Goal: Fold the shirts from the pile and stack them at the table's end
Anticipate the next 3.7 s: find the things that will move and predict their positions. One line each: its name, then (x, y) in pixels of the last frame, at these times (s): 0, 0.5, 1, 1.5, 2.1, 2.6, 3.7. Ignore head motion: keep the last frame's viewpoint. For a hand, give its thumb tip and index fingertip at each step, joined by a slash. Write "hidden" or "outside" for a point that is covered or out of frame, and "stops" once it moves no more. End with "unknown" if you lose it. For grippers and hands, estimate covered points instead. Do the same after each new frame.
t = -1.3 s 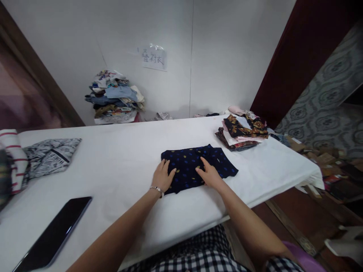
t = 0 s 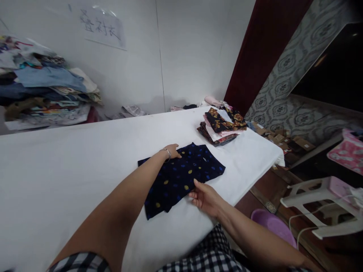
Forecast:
navy shirt with blue and yellow spots: (181, 176) (181, 177) (181, 176) (180, 174) (168, 163) (166, 187) (165, 184)
left hand: (180, 158)/(178, 147) (181, 155)/(178, 152) (180, 154)/(178, 153) (179, 150)/(178, 149) (140, 194)/(140, 188) (134, 204)/(136, 199) (169, 188)/(164, 174)
right hand: (192, 179)/(191, 185) (198, 188)/(200, 188) (192, 177)/(194, 186) (191, 177)/(194, 177) (191, 179)/(188, 175) (198, 179)/(195, 172) (172, 180)/(172, 167)

